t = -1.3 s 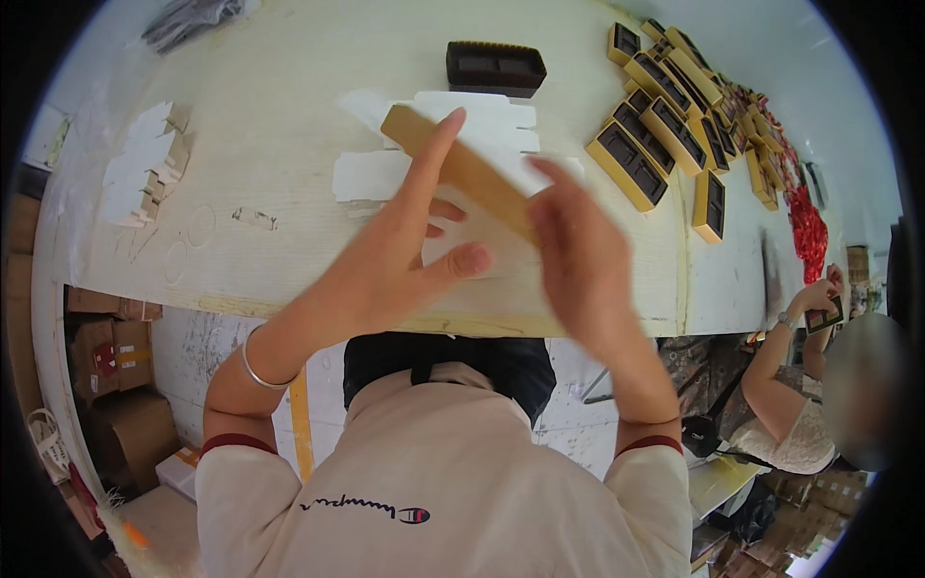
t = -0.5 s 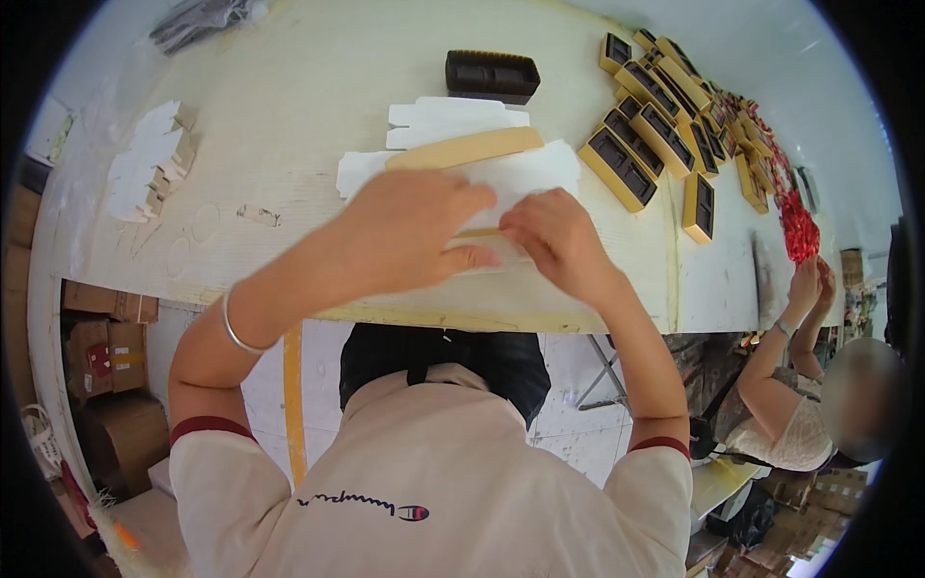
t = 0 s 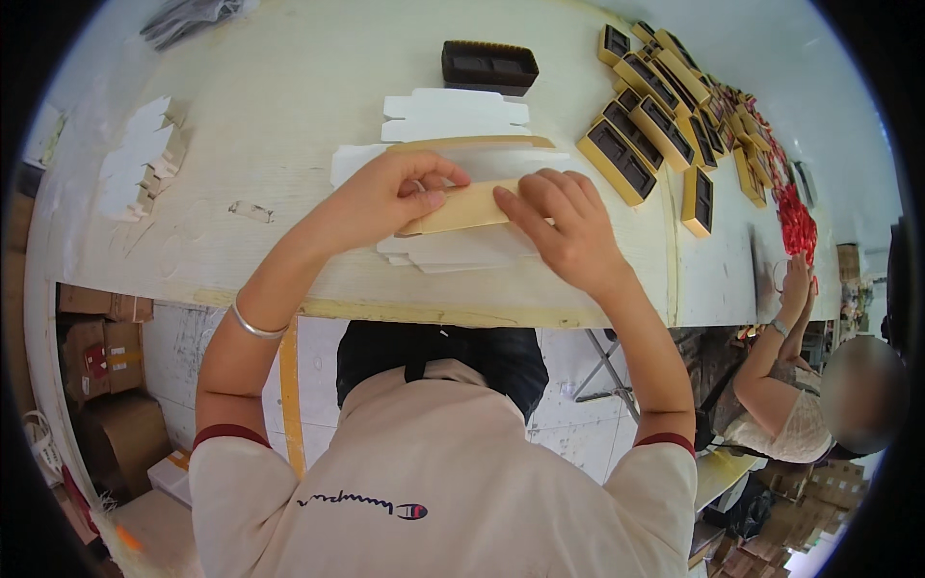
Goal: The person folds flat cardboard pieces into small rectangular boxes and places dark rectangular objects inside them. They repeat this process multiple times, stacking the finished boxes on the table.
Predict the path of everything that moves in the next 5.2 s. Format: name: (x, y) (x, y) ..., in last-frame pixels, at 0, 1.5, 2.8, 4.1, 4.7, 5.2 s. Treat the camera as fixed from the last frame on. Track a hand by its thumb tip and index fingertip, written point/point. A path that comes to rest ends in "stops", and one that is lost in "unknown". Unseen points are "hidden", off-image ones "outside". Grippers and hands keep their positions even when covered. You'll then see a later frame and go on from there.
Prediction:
gold and white cardboard box: (465, 185) (444, 191) (455, 181) (454, 168) (463, 189) (454, 204)
left hand: (444, 205)/(454, 191) (405, 208)/(439, 185) (449, 240)/(442, 231) (441, 231)/(437, 223) (440, 250)/(461, 214) (429, 278)/(435, 250)
right hand: (518, 225)/(505, 201) (465, 273)/(464, 255) (478, 287)/(467, 248) (470, 248)/(457, 228) (481, 275)/(474, 255) (498, 263)/(500, 254)

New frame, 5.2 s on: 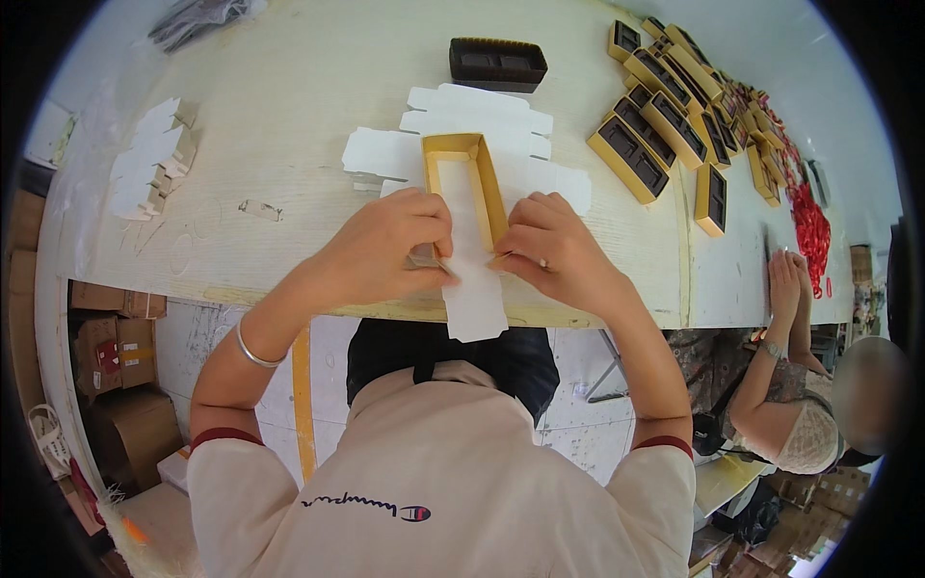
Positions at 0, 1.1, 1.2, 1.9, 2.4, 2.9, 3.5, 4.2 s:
gold and white cardboard box: (462, 202) (462, 192) (463, 190) (479, 197) (472, 199) (456, 186) (452, 186) (472, 245)
dark brown plastic tray insert: (499, 59) (499, 59) (499, 59) (499, 59) (499, 59) (493, 61) (539, 182) (472, 208)
left hand: (437, 276)/(443, 249) (463, 233)/(462, 202) (464, 236)/(464, 214) (455, 258)/(453, 251) (455, 275)/(444, 253) (422, 234)/(434, 161) (436, 220)/(448, 120) (441, 235)/(483, 159)
right hand: (507, 262)/(509, 253) (482, 250)/(495, 218) (487, 246)/(491, 229) (523, 148)/(509, 125) (485, 163)/(483, 148) (521, 80)/(523, 81) (557, 122)/(554, 137) (521, 251)/(516, 204)

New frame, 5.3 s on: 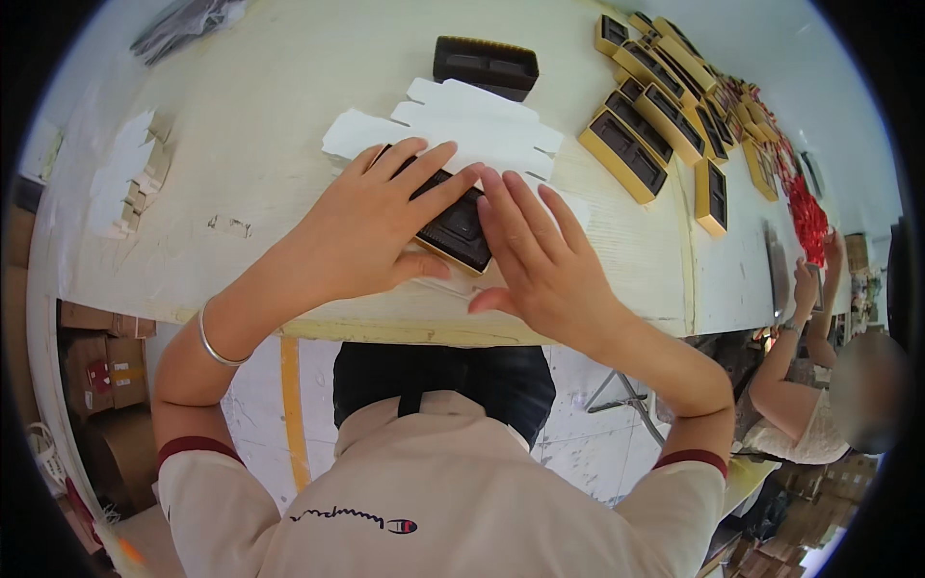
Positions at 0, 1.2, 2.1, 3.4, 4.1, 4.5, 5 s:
gold and white cardboard box: (448, 254) (602, 73) stops
gold and white cardboard box: hidden (458, 214) (453, 201) (465, 172) (450, 192) (442, 184) (439, 169)
dark brown plastic tray insert: (451, 217) (607, 59) stops
left hand: (435, 258)/(465, 172) (414, 276)/(422, 201) (425, 199)/(429, 184) (414, 177)/(405, 31) (436, 251)/(445, 219) (424, 250)/(437, 223) (408, 140)/(408, 120)
right hand: (477, 293)/(482, 214) (498, 289)/(491, 224) (504, 221)/(504, 199) (488, 314)/(502, 232) (506, 228)/(497, 207) (501, 239)/(488, 218) (495, 184)/(475, 178)

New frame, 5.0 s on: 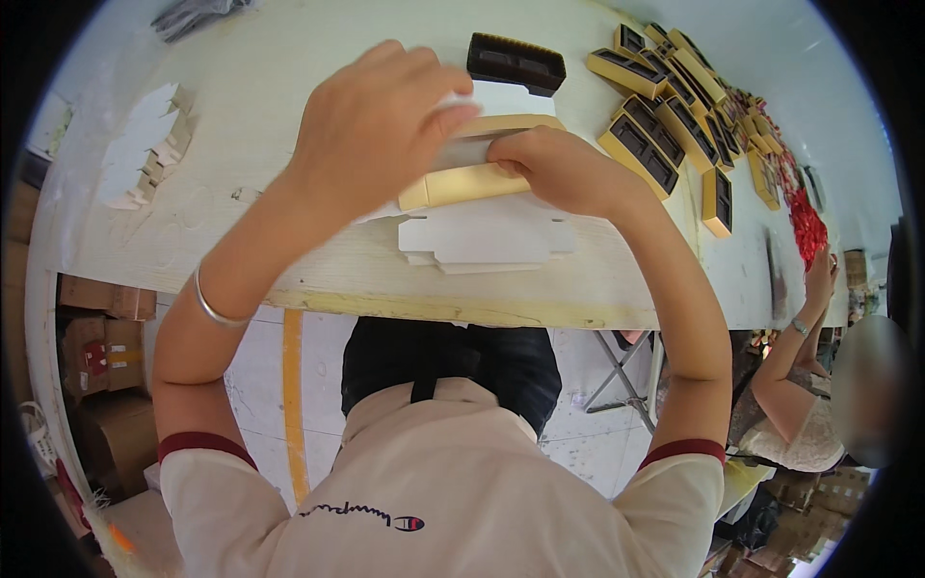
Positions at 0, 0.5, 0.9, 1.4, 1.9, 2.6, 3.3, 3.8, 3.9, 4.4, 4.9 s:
gold and white cardboard box: (470, 156) (478, 167) (493, 187) (490, 182) (495, 179) (497, 180) (497, 211) (486, 190) (485, 189) (493, 191) (493, 183)
left hand: (451, 123)/(452, 104) (441, 149)/(483, 124) (443, 274)/(468, 241) (485, 253)/(491, 236) (491, 242)/(499, 217) (477, 250)/(474, 238) (438, 205)/(451, 193) (469, 266)/(466, 250) (482, 261)/(478, 252) (486, 261)/(489, 249) (485, 258)/(488, 240)
right hand: (523, 175)/(504, 168) (497, 234)/(489, 220) (517, 249)/(519, 239) (510, 255)/(503, 217) (518, 254)/(518, 223) (516, 261)/(500, 240) (568, 256)/(549, 222) (512, 255)/(524, 246) (512, 255)/(525, 242) (521, 296)/(518, 266) (507, 261)/(509, 243)

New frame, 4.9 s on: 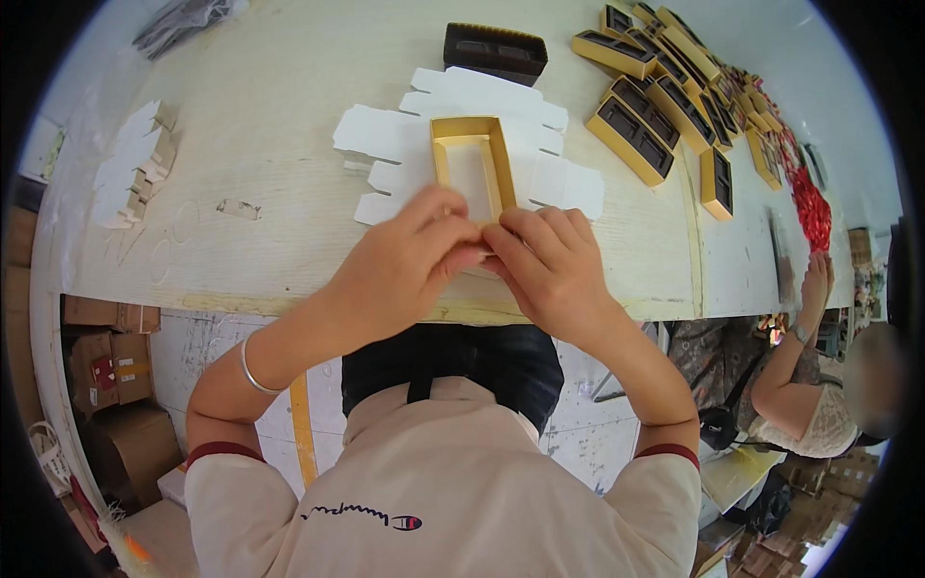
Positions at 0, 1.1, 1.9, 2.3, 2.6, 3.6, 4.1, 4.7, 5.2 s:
gold and white cardboard box: (473, 176) (468, 186) (457, 196) (484, 236) (469, 249) (463, 254) (651, 78) (657, 59) (657, 59)
gold and white cardboard box: hidden hidden hidden hidden hidden hidden (476, 174) (471, 200) (484, 185)
dark brown plastic tray insert: (496, 49) (493, 53) (538, 190) (487, 199) (476, 210) (473, 214) (663, 61) (661, 50) (661, 50)
left hand: (469, 255)/(470, 236) (422, 221)/(444, 129) (445, 233)/(472, 131) (422, 235)/(459, 151) (428, 243)/(477, 153) (447, 251)/(486, 162) (397, 235)/(412, 136) (414, 261)/(426, 196) (447, 198)/(435, 195)
right hand: (492, 257)/(493, 238) (522, 74)/(525, 71) (567, 133)/(565, 152) (559, 253)/(541, 193) (533, 270)/(519, 210) (494, 301)/(506, 204) (675, 119)/(685, 83) (509, 269)/(513, 214) (532, 213)/(537, 205)

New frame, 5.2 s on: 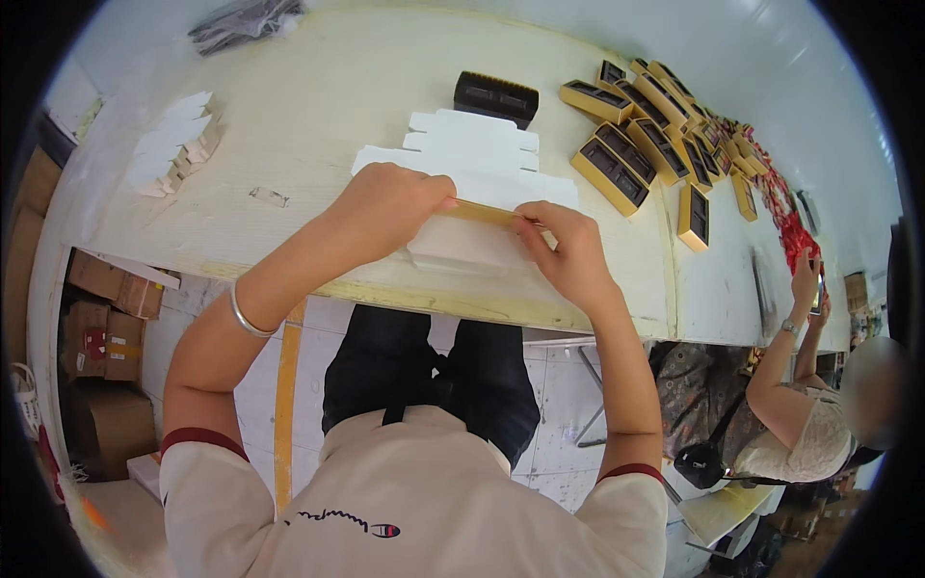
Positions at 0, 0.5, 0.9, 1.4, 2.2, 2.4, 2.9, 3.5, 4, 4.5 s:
gold and white cardboard box: (474, 195) (476, 189) (475, 184) (477, 195) (466, 182) (473, 168) (470, 210) (455, 191) stops
left hand: (444, 205)/(436, 204) (430, 223)/(427, 218) (446, 183)/(448, 172) (445, 223)/(448, 201) (452, 206)/(446, 142) (444, 202)/(409, 125) (442, 173)/(468, 151) (445, 227)/(460, 207) (437, 242)/(433, 229) (409, 179)/(424, 157)
right hand: (514, 225)/(518, 218) (494, 227)/(502, 231) (503, 195)/(511, 176) (496, 196)/(497, 188) (509, 211)/(502, 193) (456, 267)/(449, 227) (529, 282)/(516, 247) (500, 240)/(491, 206) (508, 232)/(492, 221) (486, 258)/(465, 226)

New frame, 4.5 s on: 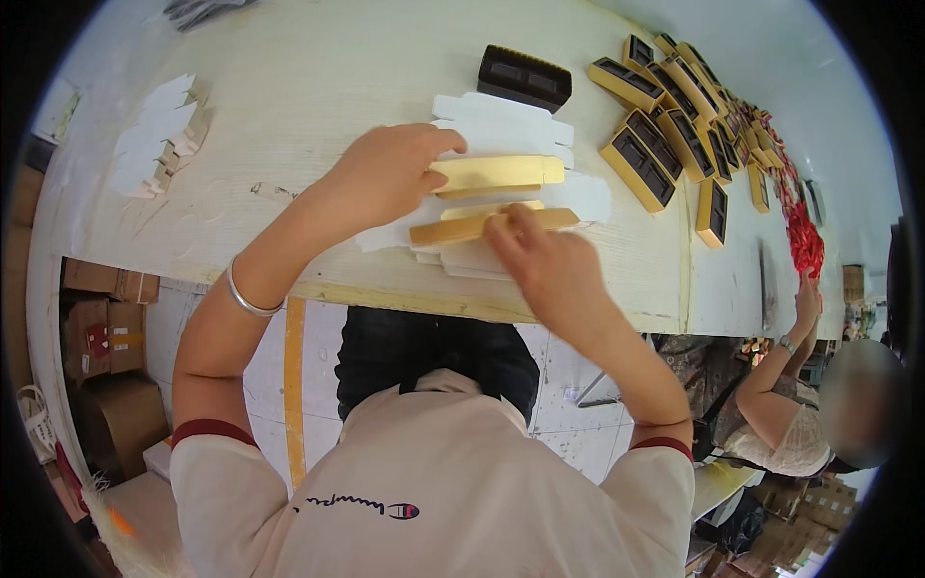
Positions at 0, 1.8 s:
gold and white cardboard box: (488, 199) (510, 198)
left hand: (435, 174)/(451, 149) (483, 254)/(495, 219)
right hand: (517, 261)/(498, 230) (506, 255)/(517, 234)

